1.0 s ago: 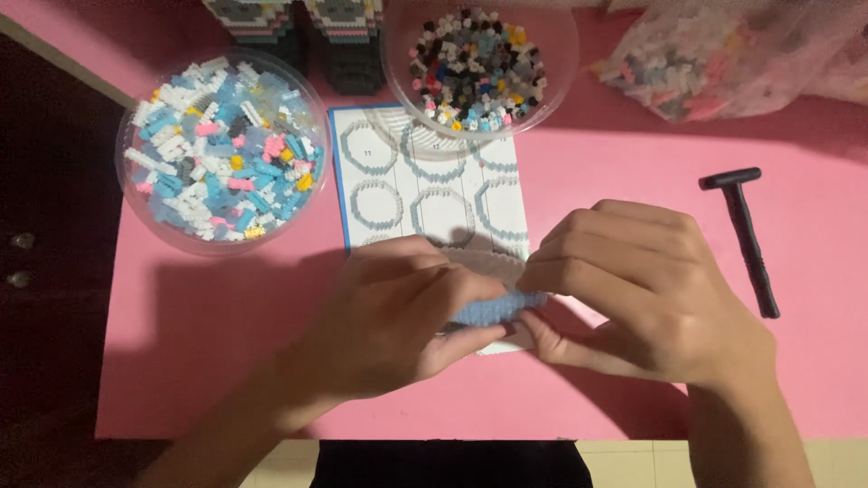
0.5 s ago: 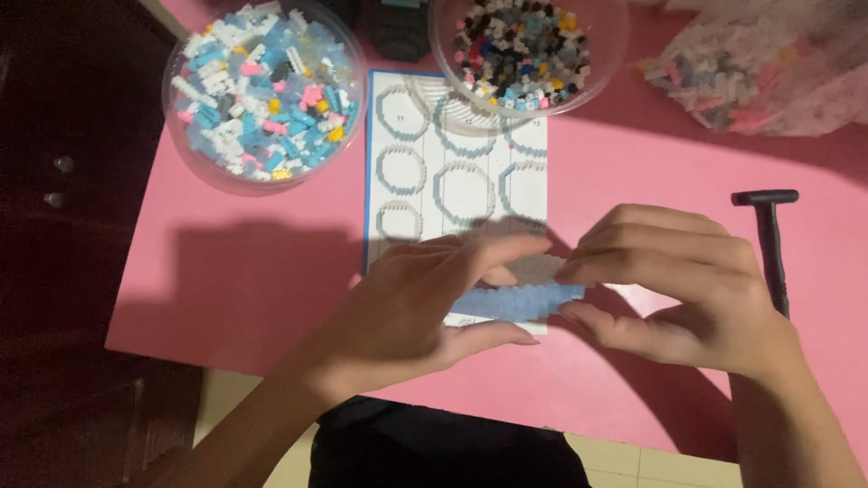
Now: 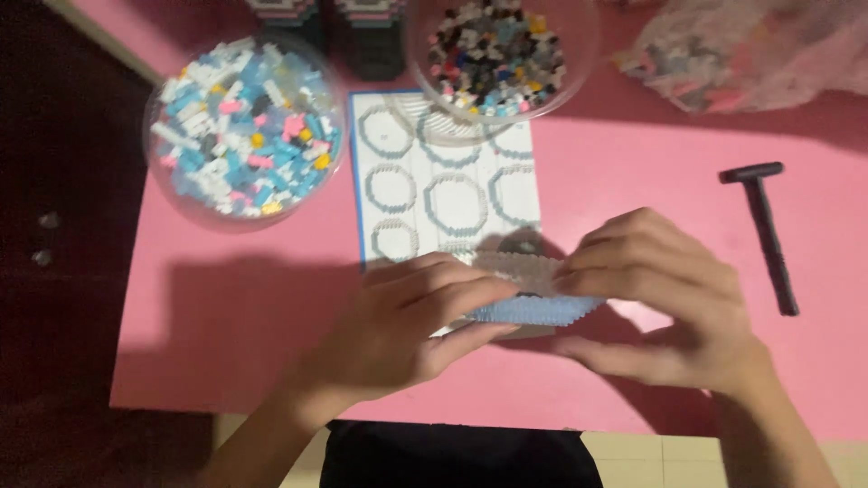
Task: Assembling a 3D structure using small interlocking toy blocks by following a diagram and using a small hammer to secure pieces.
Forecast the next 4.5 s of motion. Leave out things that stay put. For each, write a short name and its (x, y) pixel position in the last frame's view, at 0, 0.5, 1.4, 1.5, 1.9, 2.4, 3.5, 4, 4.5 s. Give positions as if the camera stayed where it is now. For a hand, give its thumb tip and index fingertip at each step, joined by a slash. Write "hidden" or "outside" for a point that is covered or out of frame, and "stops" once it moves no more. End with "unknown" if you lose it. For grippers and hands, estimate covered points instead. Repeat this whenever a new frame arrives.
white and blue ring-shaped block structure: (526, 289) (524, 285) (512, 282) (512, 282) (535, 291) (541, 303) (537, 308) (556, 333) (572, 344)
left hand: (510, 325)/(509, 287) (497, 388)/(475, 250) (489, 383)/(440, 229) (490, 380)/(444, 245) (472, 357)/(446, 264) (460, 373)/(435, 267) (459, 349)/(459, 267) (473, 366)/(486, 331) (546, 440)/(527, 381)
right hand: (546, 339)/(563, 284) (535, 376)/(564, 296) (594, 293)/(614, 172) (586, 303)/(600, 212) (587, 338)/(614, 271) (625, 343)/(624, 293) (601, 326)/(612, 294) (597, 320)/(609, 292) (536, 296)/(527, 255)

